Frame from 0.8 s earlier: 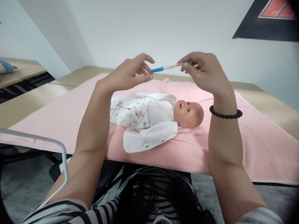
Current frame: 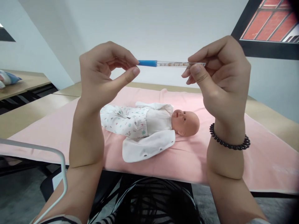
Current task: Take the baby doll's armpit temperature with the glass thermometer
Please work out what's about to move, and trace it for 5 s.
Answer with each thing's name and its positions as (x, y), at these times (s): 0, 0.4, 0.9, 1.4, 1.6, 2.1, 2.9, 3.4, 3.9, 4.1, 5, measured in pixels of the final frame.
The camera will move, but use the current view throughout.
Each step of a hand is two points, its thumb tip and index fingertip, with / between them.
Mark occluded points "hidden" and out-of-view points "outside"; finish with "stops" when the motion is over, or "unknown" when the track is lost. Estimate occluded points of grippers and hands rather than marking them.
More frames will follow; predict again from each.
glass thermometer with blue end: (171, 64) (165, 68) (162, 71) (161, 71) (161, 71) (158, 75) (161, 73) (193, 75) (206, 76) (190, 97) hidden
left hand: (139, 73)/(137, 61) (134, 69)/(137, 68) (125, 61)/(131, 76) (136, 74)/(134, 63) (136, 75)/(135, 65) (126, 62)/(130, 77) (139, 76)/(144, 70) (141, 68)/(140, 71) (142, 100)/(137, 106) (142, 105)/(139, 106) (146, 105)/(139, 105)
right hand: (195, 69)/(192, 62) (196, 66)/(189, 72) (193, 66)/(188, 83) (183, 78)/(189, 75) (183, 78)/(188, 75) (183, 79)/(182, 85) (183, 80)/(188, 80) (266, 40)/(229, 60) (212, 84)/(215, 86) (197, 98)/(200, 99) (175, 108)/(168, 105)

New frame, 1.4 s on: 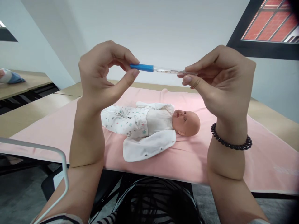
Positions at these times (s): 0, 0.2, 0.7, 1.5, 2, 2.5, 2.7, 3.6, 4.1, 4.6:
glass thermometer with blue end: (162, 70) (162, 71) (159, 74) (162, 73) (194, 75) (206, 76) (190, 97) hidden hidden hidden
white patterned baby shirt: (151, 133) (151, 133) (151, 133) (151, 133) (151, 133) (151, 133) (151, 133) (146, 136) (120, 140) (128, 133)
left hand: (137, 74)/(135, 63) (137, 74)/(136, 65) (128, 61)/(131, 77) (140, 75)/(145, 69) (142, 68)/(141, 70) (143, 100)/(138, 106) (143, 105)/(139, 106) (146, 105)/(140, 105) (144, 96)/(144, 95) (148, 99)/(150, 100)
right hand: (184, 78)/(191, 74) (184, 78)/(189, 74) (184, 79)/(183, 84) (185, 80)/(190, 80) (268, 40)/(230, 60) (213, 84)/(216, 86) (198, 98)/(201, 99) (176, 108)/(168, 105) (178, 110)/(166, 107) (175, 114)/(164, 111)

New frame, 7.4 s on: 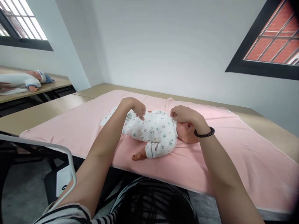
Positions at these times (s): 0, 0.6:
left hand: (142, 121)/(137, 114) (150, 117)/(146, 114)

